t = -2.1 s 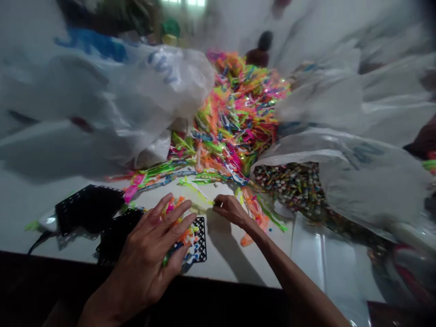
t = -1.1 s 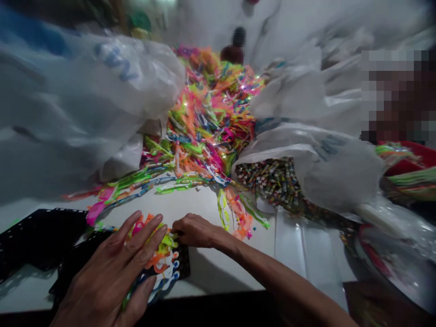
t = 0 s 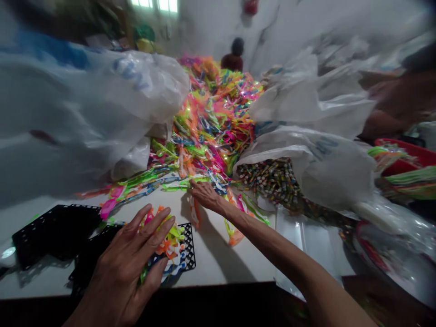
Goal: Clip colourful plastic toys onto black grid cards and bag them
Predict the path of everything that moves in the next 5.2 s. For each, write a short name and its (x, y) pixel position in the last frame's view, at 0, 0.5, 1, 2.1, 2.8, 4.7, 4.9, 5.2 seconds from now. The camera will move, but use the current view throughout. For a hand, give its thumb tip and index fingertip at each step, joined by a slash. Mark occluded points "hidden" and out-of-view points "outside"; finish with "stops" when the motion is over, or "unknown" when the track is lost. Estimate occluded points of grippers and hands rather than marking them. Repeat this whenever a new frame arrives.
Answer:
orange plastic toy: (196, 205) (189, 194) (192, 194) hidden hidden hidden hidden hidden
lime plastic toy: hidden hidden hidden hidden hidden (207, 204) (204, 207) (182, 223)
left hand: (161, 257)/(174, 222) (158, 260)/(174, 222) (157, 258)/(174, 222) (169, 252)/(181, 217) (174, 251)/(180, 211) (178, 249)/(181, 210) (176, 248)/(181, 211) (180, 253)/(188, 215)
right hand: (199, 191)/(193, 193) (189, 208)/(193, 211) (185, 224)/(185, 222) (210, 184)/(199, 178) (212, 175)/(208, 173) (206, 221)/(205, 223) (194, 231)/(193, 231) (190, 235)/(188, 230)

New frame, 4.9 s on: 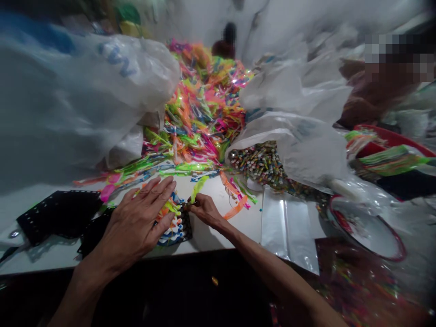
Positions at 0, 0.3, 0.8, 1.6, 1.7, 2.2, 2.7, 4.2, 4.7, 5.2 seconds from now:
lime plastic toy: (198, 188) (178, 203) hidden hidden hidden hidden hidden hidden hidden hidden
blue plastic toy: hidden (204, 175) (204, 175) (190, 193) (178, 210) hidden hidden hidden hidden hidden
orange plastic toy: hidden hidden hidden (227, 182) (227, 182) (228, 187) (227, 185) (198, 198) (179, 214) hidden
green plastic toy: hidden hidden hidden hidden hidden hidden hidden hidden (192, 164) (196, 175)
left hand: (172, 214)/(176, 186) (177, 218)/(182, 187) (175, 214)/(178, 186) (175, 215)/(178, 185) (176, 217)/(181, 188) (175, 215)/(179, 188) (175, 214)/(179, 187) (175, 215)/(178, 187) (172, 210)/(184, 190) (172, 209)/(184, 191)
right hand: (189, 208)/(188, 209) (186, 213)/(184, 209) (223, 169)/(218, 171) (190, 213)/(191, 218) (188, 215)/(187, 217) (228, 178)/(224, 175) (226, 172)/(218, 171) (188, 214)/(189, 220) (201, 189)/(199, 188) (213, 187)/(211, 188)

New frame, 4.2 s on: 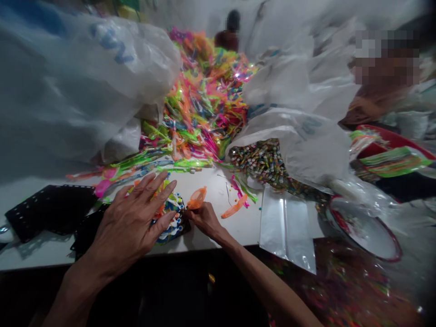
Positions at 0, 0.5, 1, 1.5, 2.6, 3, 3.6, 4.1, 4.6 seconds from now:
orange plastic toy: (198, 198) (177, 215) hidden hidden hidden hidden hidden hidden hidden
green plastic toy: hidden (192, 161) (196, 173) (205, 201) (182, 226) (182, 226) (182, 226) (182, 226) hidden
blue and white plastic toy: hidden hidden hidden hidden hidden hidden (176, 148) (179, 166) (132, 177)
left hand: (173, 215)/(177, 185) (170, 210)/(183, 189) (170, 209)/(183, 190) (170, 209)/(182, 190) (175, 225)/(181, 196) (176, 218)/(181, 196) (163, 216)/(181, 191) (170, 217)/(183, 192) (175, 219)/(182, 193)
right hand: (186, 213)/(188, 219) (200, 187)/(198, 186) (212, 186)/(210, 187) (189, 218)/(192, 222) (212, 167)/(207, 165) (214, 177)/(207, 173) (180, 164)/(174, 161) (199, 183)/(197, 183) (166, 168)/(161, 168)

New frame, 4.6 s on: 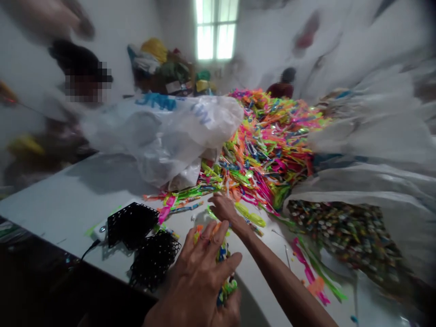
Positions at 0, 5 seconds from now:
right hand: (217, 207)/(212, 205) outside

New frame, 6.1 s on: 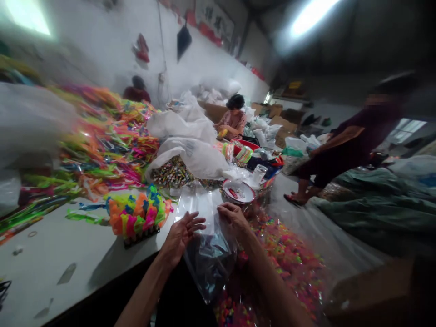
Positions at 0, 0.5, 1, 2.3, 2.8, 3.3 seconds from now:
clear plastic bag: (208, 250) (213, 249) (207, 262) (244, 247) hidden hidden
left hand: (188, 211)/(198, 214) (195, 228)/(199, 233) (200, 232)/(193, 243) unknown
right hand: (218, 207)/(220, 211) (224, 223)/(224, 226) (215, 233)/(218, 238) (276, 250)/(252, 239) unknown

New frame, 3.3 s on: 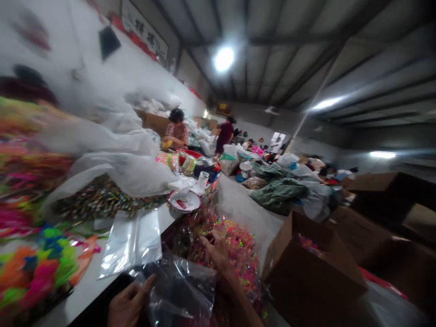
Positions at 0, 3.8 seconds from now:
black grid card with colourful toys: (35, 272) outside
right hand: (195, 243)/(199, 247) (54, 261)/(49, 269)

